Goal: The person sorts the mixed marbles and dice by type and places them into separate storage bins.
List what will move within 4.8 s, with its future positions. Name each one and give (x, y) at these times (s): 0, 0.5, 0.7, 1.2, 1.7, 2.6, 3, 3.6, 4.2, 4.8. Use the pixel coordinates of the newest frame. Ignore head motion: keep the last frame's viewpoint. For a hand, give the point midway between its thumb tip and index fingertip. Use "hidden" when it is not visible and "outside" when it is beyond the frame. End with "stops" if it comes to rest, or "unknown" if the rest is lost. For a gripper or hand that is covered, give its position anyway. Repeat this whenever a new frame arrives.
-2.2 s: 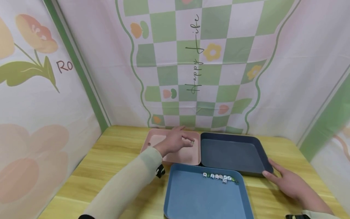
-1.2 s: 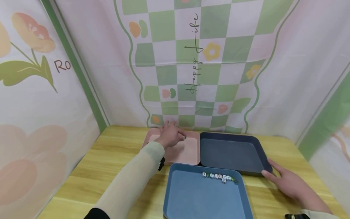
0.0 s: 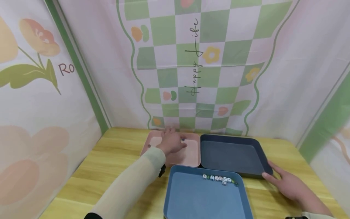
left hand: (194, 141) (213, 163) (217, 171) (217, 180) (216, 181) (213, 180) (214, 181) (216, 185) (211, 173) (183, 150)

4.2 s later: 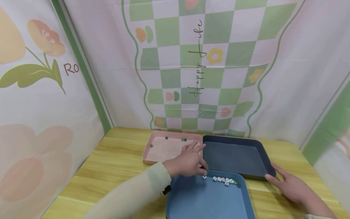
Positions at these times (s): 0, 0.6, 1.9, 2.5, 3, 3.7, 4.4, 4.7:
yellow-green marble: (206, 173) hidden hidden hidden hidden (172, 138) stops
left hand: (214, 174) (186, 151) (182, 144) (192, 144) (208, 149) (237, 181) (242, 188) (245, 187)

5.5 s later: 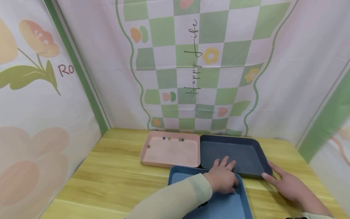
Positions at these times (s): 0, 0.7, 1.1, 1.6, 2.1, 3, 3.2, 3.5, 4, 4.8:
left hand: (244, 190) (246, 195) (246, 195) (243, 192) (222, 172) (175, 148) (170, 148) (163, 144) (161, 143) (158, 139)

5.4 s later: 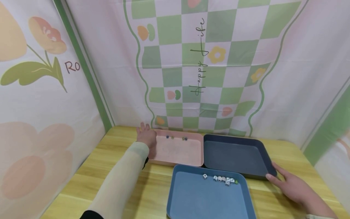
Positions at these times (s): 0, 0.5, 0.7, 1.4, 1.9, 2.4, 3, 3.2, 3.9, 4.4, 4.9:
left hand: (161, 137) (169, 140) (174, 141) (203, 150) (236, 175) (242, 185) (243, 183) (244, 182) (246, 188) (245, 189) (246, 197)

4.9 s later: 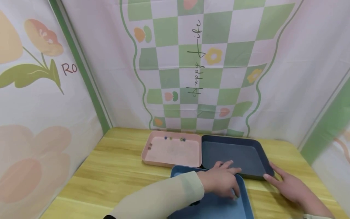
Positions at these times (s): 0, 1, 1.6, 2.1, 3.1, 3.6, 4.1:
left hand: (244, 198) (194, 141) (177, 138) (169, 138) (163, 131) (153, 141) (152, 152)

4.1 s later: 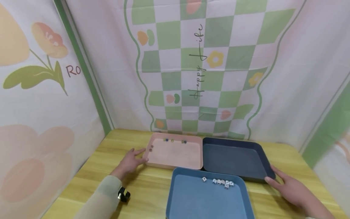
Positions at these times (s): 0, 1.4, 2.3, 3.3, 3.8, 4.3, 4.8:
right hand: (276, 170) (279, 163) (237, 189) (235, 193) stops

